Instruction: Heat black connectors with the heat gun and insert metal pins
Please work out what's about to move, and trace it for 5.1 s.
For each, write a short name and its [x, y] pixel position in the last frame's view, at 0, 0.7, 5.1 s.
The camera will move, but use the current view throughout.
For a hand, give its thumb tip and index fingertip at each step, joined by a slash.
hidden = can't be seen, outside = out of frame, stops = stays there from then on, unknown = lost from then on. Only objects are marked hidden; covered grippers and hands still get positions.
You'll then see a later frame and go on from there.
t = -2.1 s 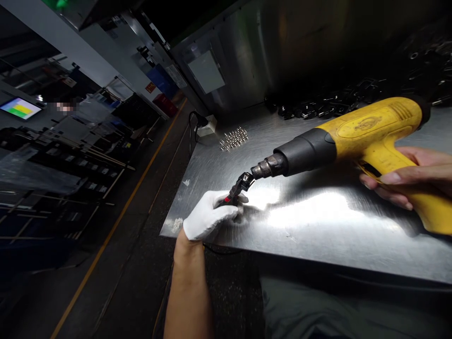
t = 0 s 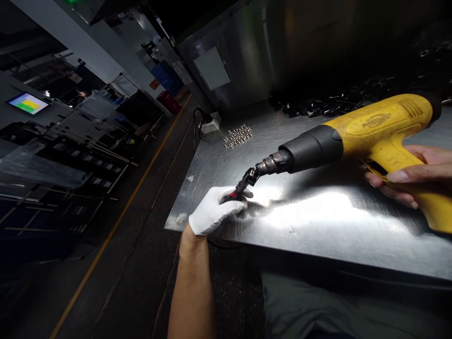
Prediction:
yellow heat gun: [376, 132] [376, 132] [360, 146]
red and black pliers: [235, 193] [236, 194] [229, 212]
black connector: [251, 176] [252, 176] [243, 205]
small metal insert pin: [252, 172] [253, 172] [240, 199]
left hand: [247, 204]/[250, 197] [247, 204]/[251, 197] [230, 231]/[247, 231]
right hand: [387, 180]/[374, 178] [388, 179]/[374, 178] [389, 186]/[371, 195]

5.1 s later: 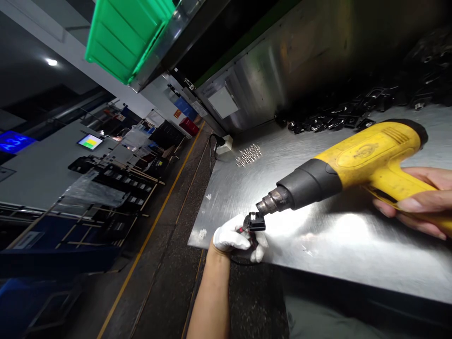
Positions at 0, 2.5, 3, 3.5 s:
yellow heat gun: [364, 162] hidden hidden [367, 171]
red and black pliers: [244, 229] [247, 248] [248, 249] [249, 244]
black connector: [256, 222] [262, 265] [262, 264] [264, 250]
small metal insert pin: [254, 217] [260, 260] [260, 260] [263, 244]
left hand: [246, 247]/[262, 247] [252, 273]/[239, 263] [274, 251]/[241, 263] [240, 269]/[259, 271]

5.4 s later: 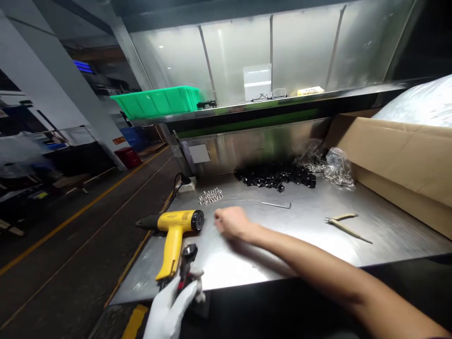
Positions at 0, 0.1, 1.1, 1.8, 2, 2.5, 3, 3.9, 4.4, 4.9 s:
red and black pliers: [184, 276] [193, 266] [250, 223] stops
black connector: [189, 252] [198, 242] [260, 217] [261, 219] [260, 219] [260, 217] [260, 216] [261, 213] [261, 217] [260, 219]
left hand: [200, 280]/[202, 281] [208, 266]/[209, 265] [256, 225]/[250, 222] [255, 226]/[251, 221] [257, 228]/[250, 221] [257, 225]/[249, 224] [257, 225]/[248, 226] [259, 223]/[250, 225] [256, 225]/[249, 222] [254, 227]/[249, 221]
right hand: [213, 226]/[217, 219] [237, 217]/[238, 210] [284, 210]/[282, 213] [285, 213]/[281, 216] [284, 213]/[280, 216] [281, 211]/[280, 216] [282, 213]/[284, 219] [283, 213]/[292, 221] unknown

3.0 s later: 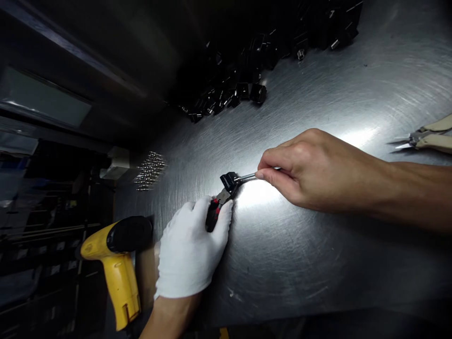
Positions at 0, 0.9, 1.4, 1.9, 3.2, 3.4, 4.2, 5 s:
black connector: [230, 182] [228, 178] [232, 182] [232, 185] [233, 186] [233, 186] [233, 186] [235, 191]
metal hex key: [256, 174] [257, 175] hidden hidden [266, 190] [267, 192] [265, 187] [260, 186]
left hand: [226, 207]/[213, 212] [227, 204]/[214, 209] [225, 206]/[213, 202] [223, 209]/[213, 199] [223, 211]/[215, 195] stops
right hand: [264, 174]/[273, 184] [267, 175]/[292, 189] unknown

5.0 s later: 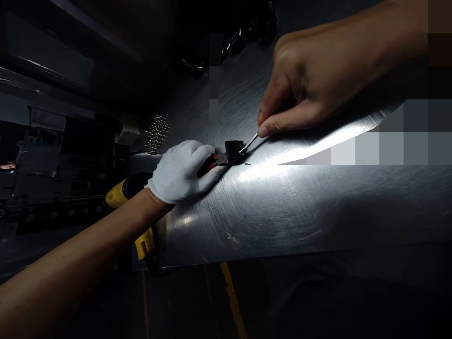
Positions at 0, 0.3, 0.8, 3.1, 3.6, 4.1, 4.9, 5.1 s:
red and black pliers: [213, 162] [212, 160] [213, 155] [191, 193] [218, 212] [207, 194] [237, 193] [237, 195]
black connector: [234, 151] [234, 148] [233, 138] hidden hidden hidden hidden hidden
metal hex key: [258, 134] [256, 131] [262, 147] [255, 154] [247, 146] [234, 134] [271, 148] [272, 153]
small metal insert pin: [242, 152] [241, 147] [243, 154] [239, 154] [243, 165] [248, 183] [253, 181] [255, 183]
left hand: [221, 170]/[217, 154] [221, 167]/[216, 154] [223, 162]/[214, 157] [194, 219]/[190, 210] [220, 230]/[205, 221] [219, 214]/[198, 195] [250, 213]/[217, 198] [253, 213]/[219, 199]
right hand: [268, 130]/[259, 130] [263, 132]/[257, 133] [267, 152]/[286, 160] [265, 176]/[273, 161] unknown

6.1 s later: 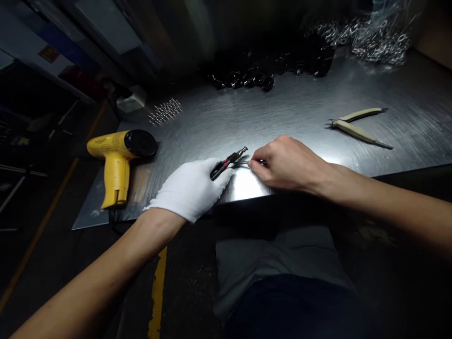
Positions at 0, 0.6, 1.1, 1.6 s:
red and black pliers: [225, 165] [211, 176] [229, 199] [231, 201]
metal hex key: [253, 162] [275, 148] [279, 145] [279, 145]
cream-handled pliers: [356, 125] [356, 125] [302, 146] [242, 169]
small metal insert pin: [245, 149] [229, 150] [227, 176] [226, 178]
left hand: [234, 170]/[224, 178] [222, 179]/[216, 198] [225, 199]/[247, 214] [224, 198]/[247, 213]
right hand: [257, 160]/[265, 173] [279, 143]/[276, 127] unknown

